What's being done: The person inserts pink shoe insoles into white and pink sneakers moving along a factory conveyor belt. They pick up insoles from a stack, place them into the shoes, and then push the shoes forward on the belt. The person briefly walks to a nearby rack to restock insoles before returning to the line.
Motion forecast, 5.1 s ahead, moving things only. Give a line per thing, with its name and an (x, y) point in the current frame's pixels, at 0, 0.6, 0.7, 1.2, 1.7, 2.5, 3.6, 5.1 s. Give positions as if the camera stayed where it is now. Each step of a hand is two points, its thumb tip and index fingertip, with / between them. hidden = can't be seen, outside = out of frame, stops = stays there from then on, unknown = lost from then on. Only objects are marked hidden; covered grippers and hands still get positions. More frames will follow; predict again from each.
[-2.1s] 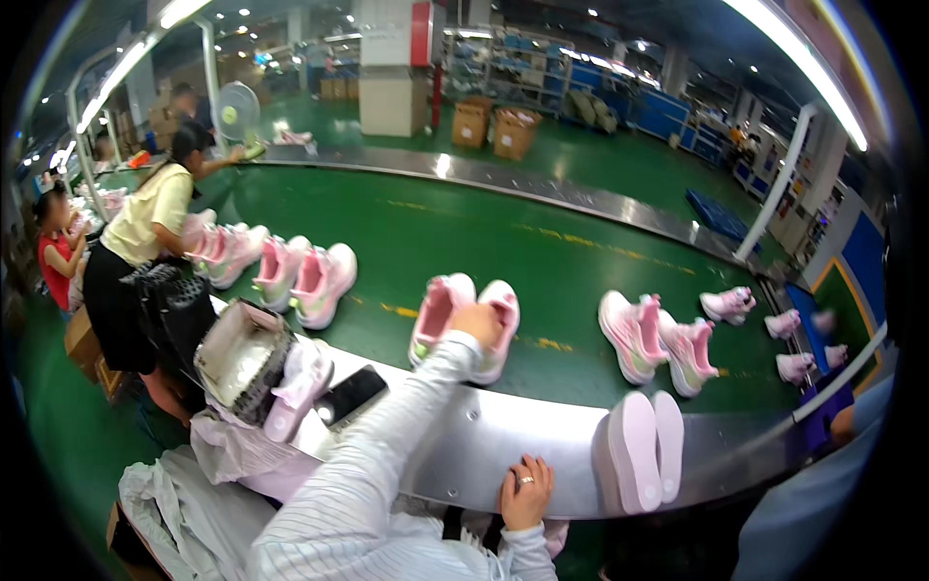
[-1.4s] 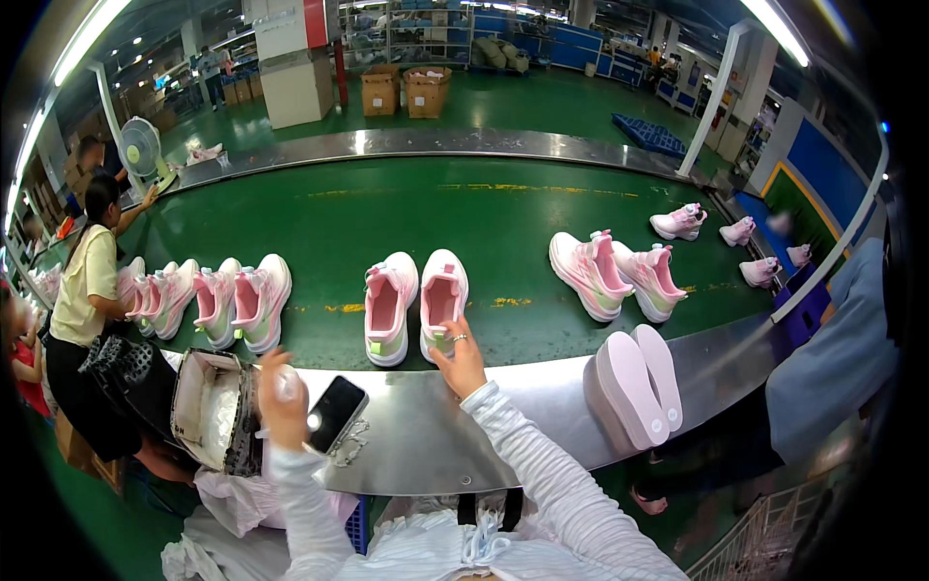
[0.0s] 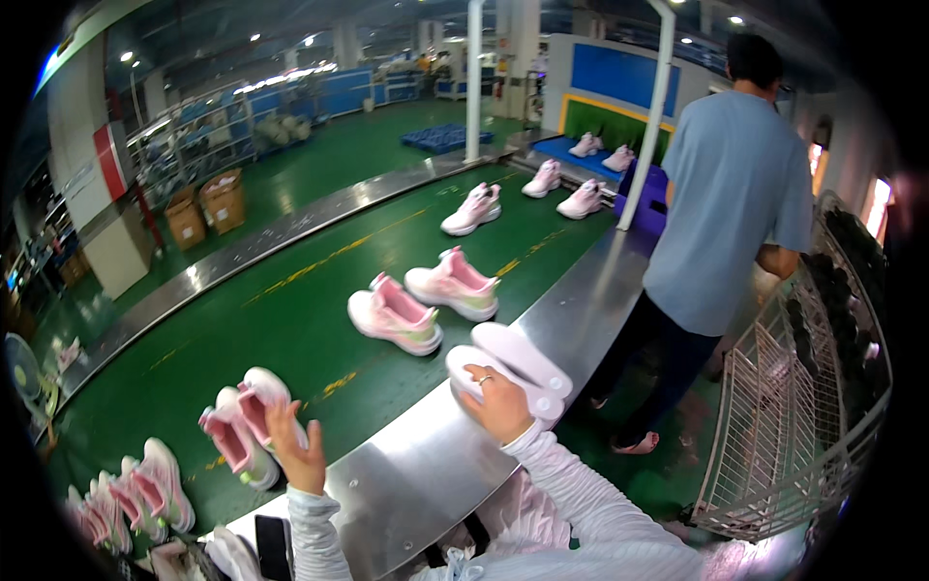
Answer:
white and pink sneaker: (393, 317) (361, 367) (340, 391) (333, 412) (334, 413) (330, 407) (314, 408) (275, 414)
white and pink sneaker: (451, 286) (451, 286) (451, 286) (451, 286) (451, 286) (429, 311) (357, 374) (360, 382)
pink insole: (496, 381) (501, 391) (497, 389) (339, 410) hidden hidden hidden hidden
pink insole: (523, 357) (523, 357) (523, 357) (523, 357) (523, 357) hidden (504, 358) (366, 371)
left hand: (323, 427)/(306, 404) (391, 385)/(377, 382) (379, 410)/(364, 403) (323, 376)/(321, 374) (332, 397)/(329, 378) (344, 390)/(334, 384) (308, 420)/(301, 419) (328, 356)/(331, 359)
right hand: (468, 398)/(475, 367) (516, 409)/(513, 378) (518, 401)/(514, 372) (374, 403)/(377, 400) (337, 398)/(339, 387) (446, 318)/(448, 305) (516, 366)/(524, 343) (371, 368)/(366, 372)

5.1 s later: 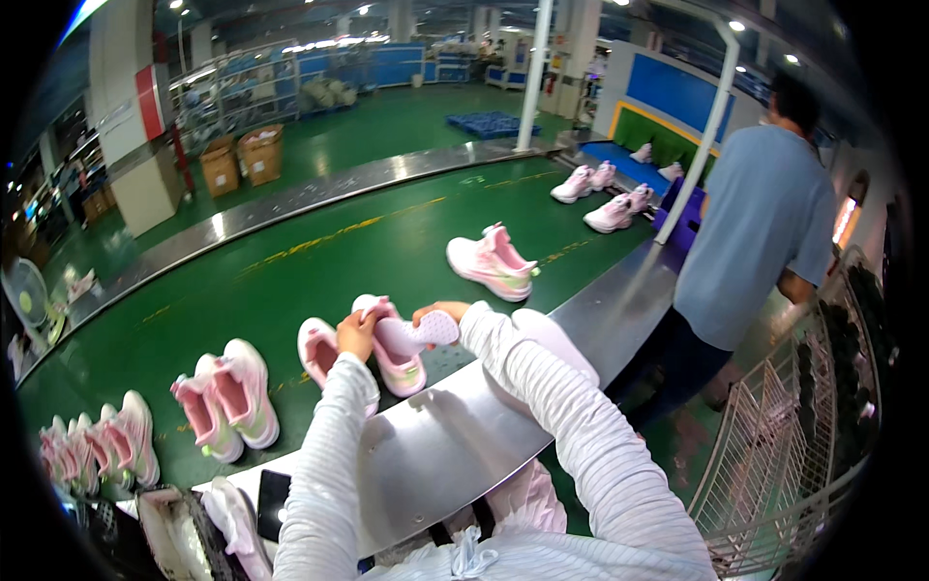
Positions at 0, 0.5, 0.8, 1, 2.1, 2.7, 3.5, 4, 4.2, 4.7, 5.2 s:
white and pink sneaker: (327, 359) (327, 359) (327, 359) (327, 359) (327, 359) (327, 359) (305, 397) (308, 382) (318, 374) (282, 394) (282, 394)
white and pink sneaker: (390, 346) (392, 349) (385, 348) (377, 349) (363, 359) (350, 369) (359, 370) (361, 354) (367, 351) (324, 378) (324, 378)
white and pink sneaker: (491, 264) (491, 264) (491, 264) (491, 264) (491, 264) (491, 264) (491, 264) (491, 264) (491, 264) (491, 264) (457, 280)
white and pink sneaker: hidden hidden hidden hidden (537, 252) (537, 252) (537, 252) (537, 252) (537, 252) (507, 261) (493, 262)
left hand: (371, 314)/(372, 318) (377, 321)/(375, 317) (370, 319)/(371, 316) (369, 321)/(369, 320) (369, 371)/(364, 369) (358, 386)/(351, 383) (339, 427)/(324, 415) (372, 458)/(358, 442) (369, 448)/(361, 438) (400, 419)/(394, 403) (394, 420)/(395, 417)
right hand: (415, 331)/(408, 334) (374, 345)/(381, 343) (372, 346)/(379, 345) (364, 337)/(365, 332) (459, 448)/(453, 446) (478, 447)/(471, 446) (395, 403)/(391, 380) (411, 439)/(396, 420) (405, 437)/(395, 408) (485, 302)/(485, 273) (490, 296)/(495, 282)

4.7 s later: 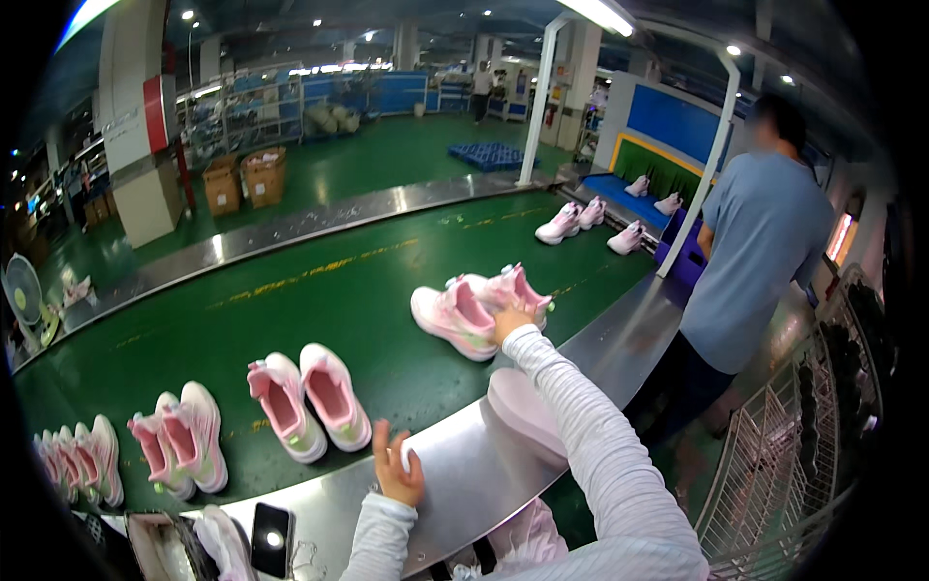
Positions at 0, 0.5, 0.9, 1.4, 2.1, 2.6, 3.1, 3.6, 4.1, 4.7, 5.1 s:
white and pink sneaker: (454, 320) (459, 315) (438, 331) (375, 394) (381, 400) (381, 403) (376, 404) (399, 408) (407, 415) (384, 386) (377, 386)
white and pink sneaker: (509, 296) (495, 298) (471, 311) (420, 368) stops
pink insole: (525, 407) (525, 407) (525, 407) (534, 411) (551, 402) (410, 397) hidden hidden hidden hidden hidden
left hand: (403, 454)/(398, 438) (396, 454)/(398, 452) (405, 452)/(407, 451) (407, 451)/(387, 425) (412, 429)/(396, 416) (365, 370)/(358, 368) (366, 375)/(360, 368) (401, 379)/(396, 371) (402, 372)/(393, 360) (380, 407)/(377, 406) (357, 389)/(355, 387)
right hand: (487, 337)/(487, 309) (491, 332)/(497, 318) (457, 351)/(462, 338) (501, 399)/(502, 383) (560, 419)/(565, 390) (433, 402)/(437, 397) (380, 396)/(379, 394) (400, 401)/(397, 396) (428, 416)/(422, 408) (478, 430)/(476, 435) (470, 227)/(472, 227)

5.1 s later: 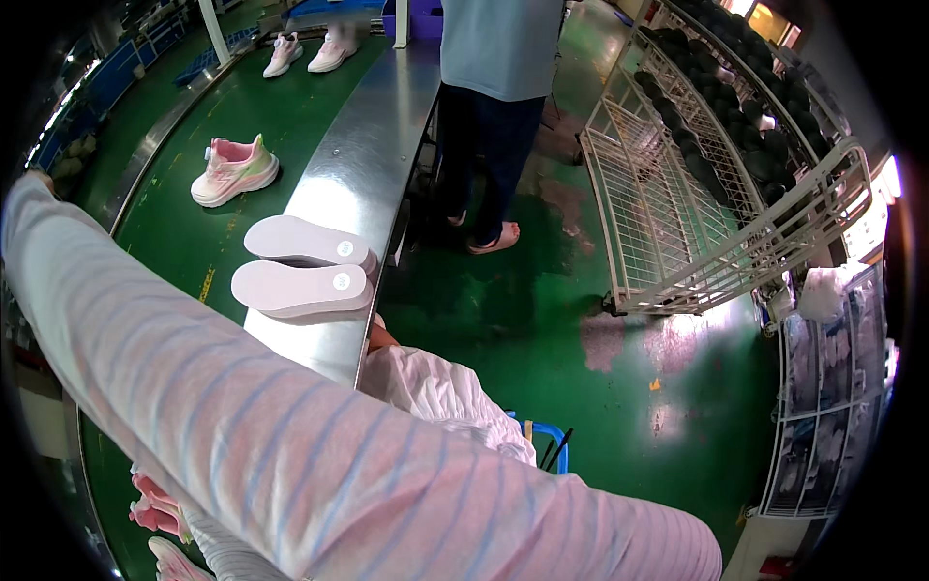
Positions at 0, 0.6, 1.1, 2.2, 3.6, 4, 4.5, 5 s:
white and pink sneaker: (177, 419) (174, 425) (167, 453) (133, 525) stops
white and pink sneaker: (173, 385) (173, 385) (173, 385) (178, 416) (166, 435) (190, 428) (192, 450) (189, 457)
white and pink sneaker: (235, 171) (235, 171) (235, 171) (235, 171) (235, 171) (235, 171) (169, 273) (183, 277)
white and pink sneaker: hidden hidden hidden hidden (163, 248) (163, 248) (184, 220) (188, 231)
pink insole: (306, 241) (295, 251) (286, 259) (192, 378) hidden hidden hidden hidden
left hand: (176, 429)/(176, 425) (178, 453)/(177, 444) (189, 457)/(189, 452) (140, 427)/(145, 425) (138, 455)/(133, 453) (183, 443)/(182, 443) (189, 459)/(190, 459) (177, 492)/(171, 484)
right hand: (60, 255)/(66, 247) (116, 288)/(115, 277) (296, 288)/(292, 241) (173, 399)/(183, 389) (173, 473)/(164, 463) (165, 386)/(164, 374) (204, 274)/(191, 242) (203, 282)/(207, 244)

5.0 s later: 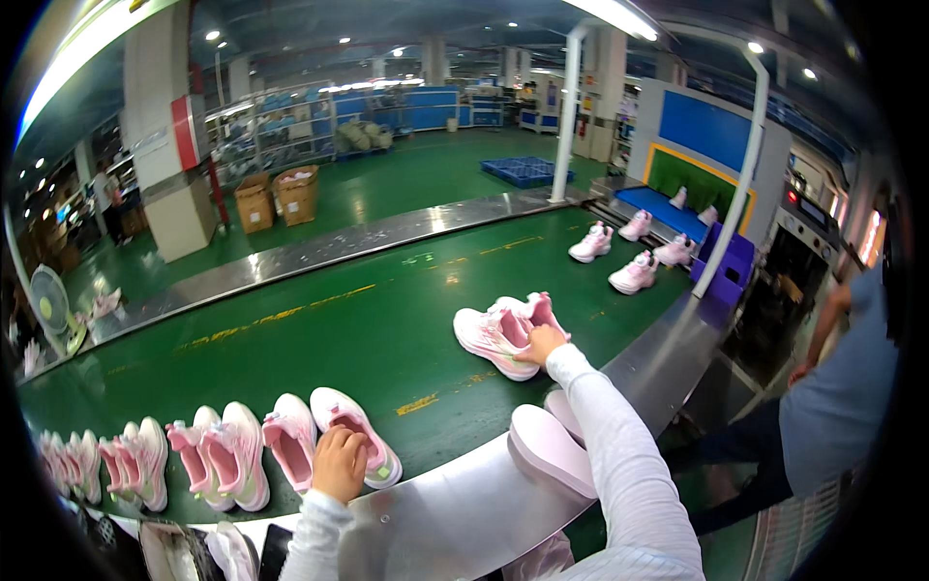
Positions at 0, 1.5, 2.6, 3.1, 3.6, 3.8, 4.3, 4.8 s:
white and pink sneaker: (293, 442) (275, 447) (239, 462) stops
white and pink sneaker: (356, 436) (331, 426) (289, 452) stops
white and pink sneaker: (495, 341) (376, 410) (410, 408) (409, 413) (399, 427) (392, 434) (399, 429) (391, 430)
white and pink sneaker: (534, 322) (428, 413) stops
pink insole: (553, 447) (553, 447) (553, 457) (576, 426) (395, 443) hidden hidden hidden
left hand: (355, 454)/(355, 444) (333, 516)/(321, 503) (422, 437)/(406, 414) (396, 381)/(391, 381) (394, 406)/(390, 399) (390, 407)/(386, 408) (396, 404)/(395, 397) (391, 409)/(389, 397)
right hand: (513, 360)/(530, 339) (391, 500)/(386, 474) (546, 477)/(561, 440) (568, 454)/(578, 424) (429, 438)/(434, 433) (407, 440)/(414, 439) (400, 413)/(403, 407) (400, 422)/(401, 416)

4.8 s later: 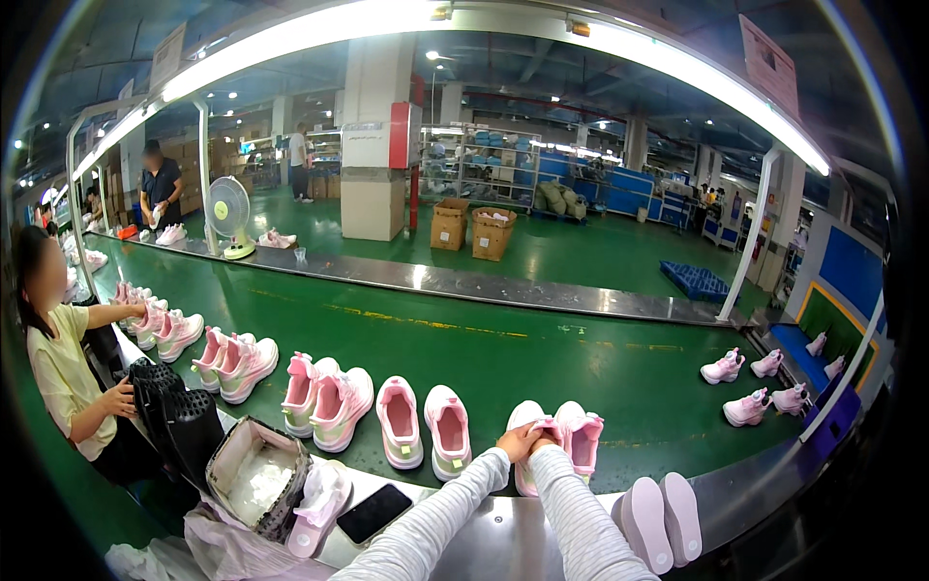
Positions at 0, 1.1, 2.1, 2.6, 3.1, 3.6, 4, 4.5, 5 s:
white and pink sneaker: (530, 446) (497, 433) (503, 427) (510, 412) stops
white and pink sneaker: (578, 440) (578, 440) (578, 440) (575, 434) (573, 441) (544, 433) (551, 429) (546, 428) (521, 431)
pink insole: (682, 514) (658, 485) (667, 487) (717, 473) (630, 453) hidden hidden hidden hidden
left hand: (541, 429)/(540, 421) (488, 442)/(489, 438) (474, 458)/(474, 457) (555, 464)/(552, 455) (566, 417)/(563, 407) (544, 415)/(539, 417) (542, 415)/(537, 417) (534, 406)/(531, 404) (493, 447)/(496, 446)
right hand: (534, 446)/(535, 443) (643, 498)/(661, 487) (649, 509)/(674, 486) (704, 497)/(721, 487) (621, 452)/(615, 460) (526, 427)/(526, 421) (525, 413)/(524, 405) (516, 419)/(516, 413) (563, 525)/(555, 522)

